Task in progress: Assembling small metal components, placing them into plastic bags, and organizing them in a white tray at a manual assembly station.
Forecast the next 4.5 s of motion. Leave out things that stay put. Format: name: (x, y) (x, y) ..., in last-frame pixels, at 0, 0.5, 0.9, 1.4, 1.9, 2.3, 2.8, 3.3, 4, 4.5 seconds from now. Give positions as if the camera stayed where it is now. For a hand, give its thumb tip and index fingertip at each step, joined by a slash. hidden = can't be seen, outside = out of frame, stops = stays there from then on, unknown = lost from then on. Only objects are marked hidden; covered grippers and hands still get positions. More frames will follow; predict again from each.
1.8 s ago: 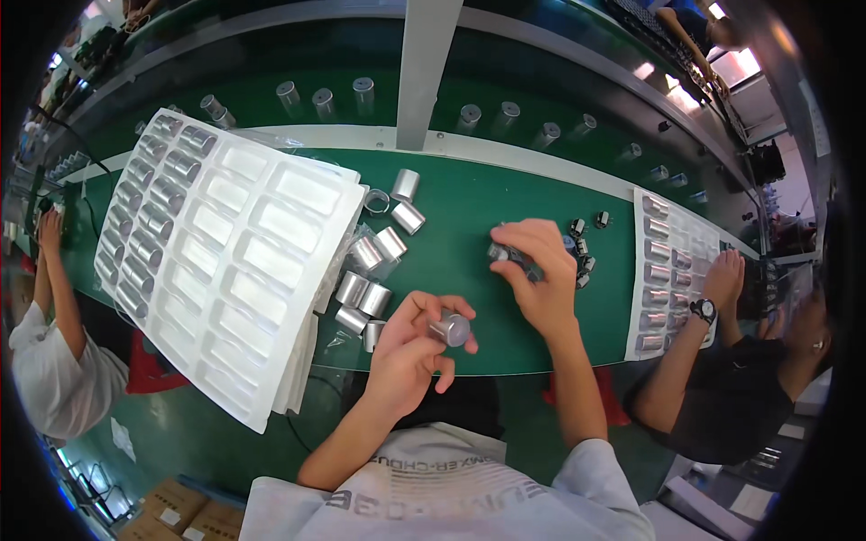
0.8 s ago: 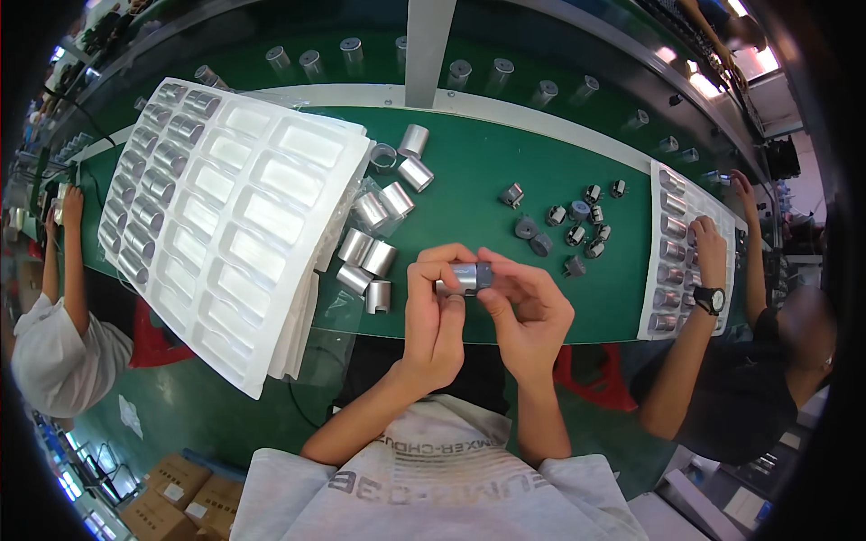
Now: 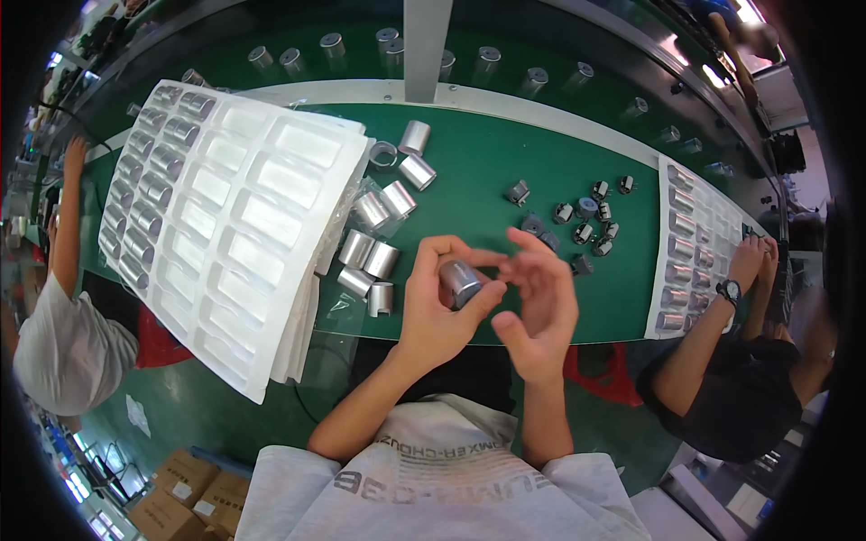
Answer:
silver metal sleeve: (460, 283) (508, 223) (584, 99) (563, 86) stops
silver metal sleeve: (417, 170) (417, 170) (432, 189) (455, 217) (482, 251) (478, 262) (458, 258) (463, 272) (577, 124) (549, 78)
silver metal sleeve: (383, 154) (383, 154) (383, 154) (383, 154) (383, 154) (383, 154) (383, 154) (383, 154) (383, 154) (409, 180)
gray plastic insert: (518, 192) (518, 192) (518, 192) (516, 190) (522, 230) (506, 261) (479, 264) hidden hidden hidden
left hand: (502, 289)/(471, 251) (504, 324)/(472, 238) (411, 189)/(423, 160) (412, 188)/(426, 170) (483, 255)/(468, 227) (483, 268)/(481, 241) (499, 268)/(464, 238) (499, 286)/(472, 248) (442, 247)/(443, 205) (401, 193)/(416, 143)
right hand: (490, 319)/(520, 256) (523, 253)/(523, 224) (580, 108)/(589, 89) (520, 209)/(511, 178) (525, 250)/(537, 231) (506, 281)/(514, 259) (484, 275)/(488, 269) (466, 337)/(483, 271) (580, 146)/(592, 120) (572, 99)/(582, 81)

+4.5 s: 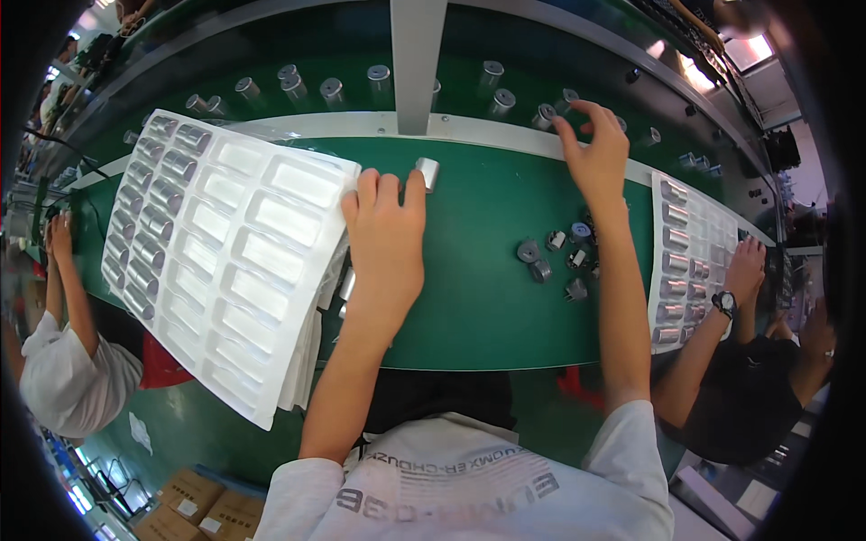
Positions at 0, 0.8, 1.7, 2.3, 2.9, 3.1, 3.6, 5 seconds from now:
silver metal sleeve: (404, 219) (454, 268) (467, 305) (453, 322) (458, 312) (468, 306) (501, 305) (556, 120)
silver metal sleeve: (426, 173) (426, 173) (426, 173) (426, 173) (426, 173) (426, 173) (426, 173) (472, 287)
gray plastic insert: (555, 241) (565, 245) (529, 287) (469, 320) (469, 307) hidden hidden hidden
left hand: (399, 226)/(412, 177) (466, 281)/(465, 242) (458, 294)/(466, 275) (433, 286)/(456, 299) (436, 283)/(466, 294) (440, 285)/(474, 284) (475, 299)/(490, 298) (454, 297)/(462, 258)
right hand: (566, 124)/(575, 105) (557, 252)/(553, 225) (530, 296)/(519, 261) (477, 327)/(481, 312) (461, 329)/(479, 309) (453, 326)/(490, 278) (485, 308)/(505, 272) (521, 257)/(529, 231)

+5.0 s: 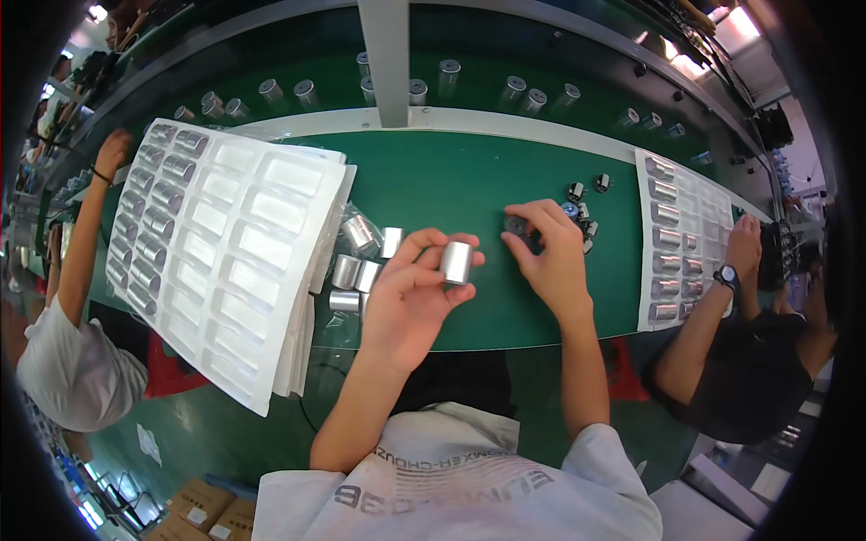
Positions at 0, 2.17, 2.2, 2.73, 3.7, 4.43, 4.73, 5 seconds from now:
silver metal sleeve: (456, 262) (498, 235) (532, 189) (552, 99) (552, 99) hidden hidden hidden
silver metal sleeve: (392, 242) (392, 242) (392, 242) (437, 252) (435, 291) (438, 312) (433, 320) (438, 323)
gray plastic insert: hidden hidden hidden hidden (479, 274) (461, 307) (457, 314) (464, 315)
left hand: (440, 273)/(446, 236) (450, 282)/(447, 258) (460, 285)/(450, 251) (427, 282)/(436, 251) (451, 301)/(445, 266) (437, 324)/(445, 290) (441, 332)/(441, 301) (448, 335)/(445, 301)
right hand: (509, 238)/(515, 212) (508, 248)/(518, 205) (534, 206)/(549, 171) (549, 36)/(543, 19) (481, 289)/(495, 260) (471, 318)/(478, 290) (465, 322)/(468, 315) (471, 319)/(476, 321)

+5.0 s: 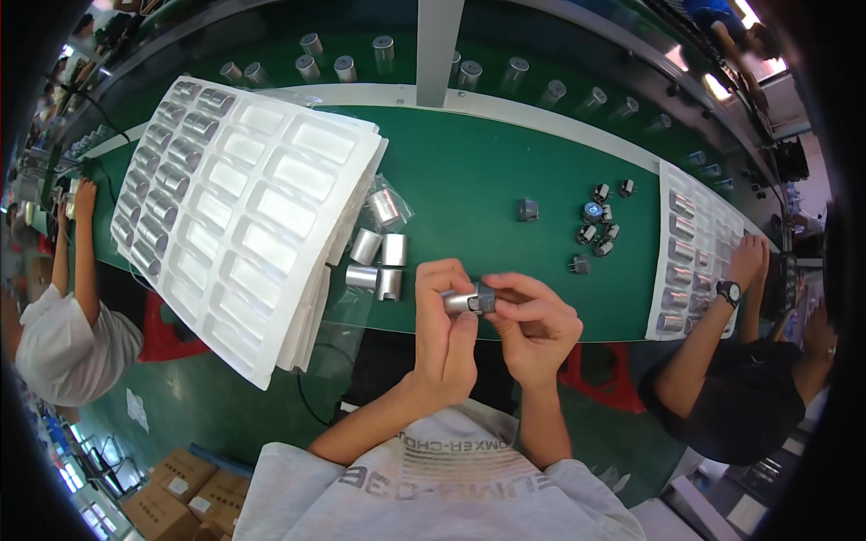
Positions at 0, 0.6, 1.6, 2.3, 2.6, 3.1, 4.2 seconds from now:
silver metal sleeve: (460, 303) (457, 303) (478, 281) (584, 102) (584, 102) (584, 102) hidden
silver metal sleeve: (394, 249) (394, 249) (394, 249) (435, 251) (457, 252) (460, 278) (462, 286)
gray plastic insert: (528, 210) (528, 210) (528, 210) (528, 210) (522, 225) (511, 266) (477, 281)
left hand: (464, 318)/(465, 283) (461, 318)/(463, 284) (458, 280)/(471, 258) (408, 265)/(398, 236) (458, 269)/(451, 222) (445, 267)/(470, 252) (448, 266)/(451, 265)
right hand: (490, 304)/(495, 306) (480, 309)/(494, 314) (479, 305)/(488, 270) (556, 170)/(562, 146) (515, 240)/(513, 210) (508, 282)/(517, 266) (484, 292)/(489, 289)

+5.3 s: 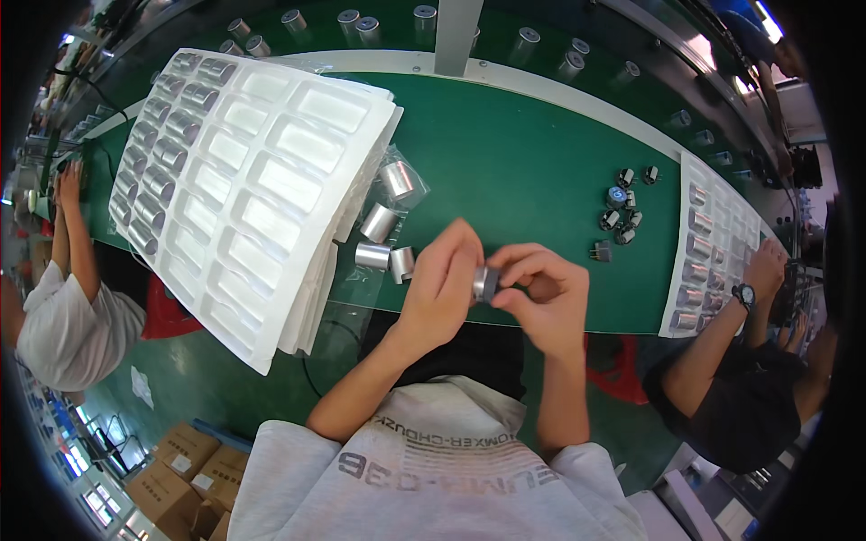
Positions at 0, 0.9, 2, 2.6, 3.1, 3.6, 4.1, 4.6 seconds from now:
silver metal sleeve: (479, 283) (516, 230) (598, 105) (598, 105) (598, 105) (598, 105) hidden hidden
silver metal sleeve: (396, 179) (396, 179) (396, 179) (396, 179) (396, 179) (423, 184) (451, 190) (446, 321)
gray plastic insert: hidden hidden hidden hidden hidden (526, 156) (549, 161) (549, 161)
left hand: (467, 240)/(470, 266) (468, 265)/(484, 262) (400, 215)/(411, 186) (397, 223)/(406, 196) (423, 233)/(435, 208) (434, 188)/(425, 164) (473, 203)/(446, 171) (480, 325)/(469, 288)
right hand: (487, 299)/(507, 278) (525, 245)/(542, 205) (588, 18)/(590, 9) (665, 63)/(672, 67) (678, 55)/(680, 53) (522, 177)/(526, 155) (538, 180)/(546, 155) (530, 269)/(544, 235)

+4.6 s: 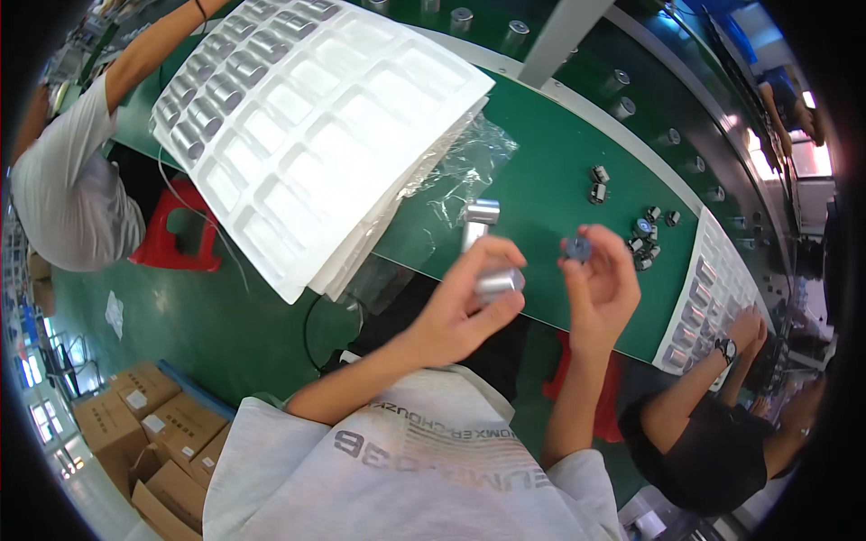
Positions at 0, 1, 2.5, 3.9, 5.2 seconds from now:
silver metal sleeve: (498, 283) (502, 297) (515, 293) (642, 123) (634, 110)
silver metal sleeve: (482, 212) (482, 212) (482, 212) (497, 197) (537, 254)
gray plastic insert: (576, 249) (515, 300) (520, 298) hidden hidden
gray plastic insert: (597, 193) (597, 193) (597, 193) (597, 193) (564, 257)
left hand: (521, 297)/(513, 265) (484, 259)/(497, 276) (503, 282)/(501, 276) (469, 217)/(489, 186) (521, 265)/(535, 234)
right hand: (564, 264)/(583, 234) (506, 320)/(528, 293) (521, 301)/(520, 285) (639, 122)/(648, 120) (566, 271)/(585, 246)

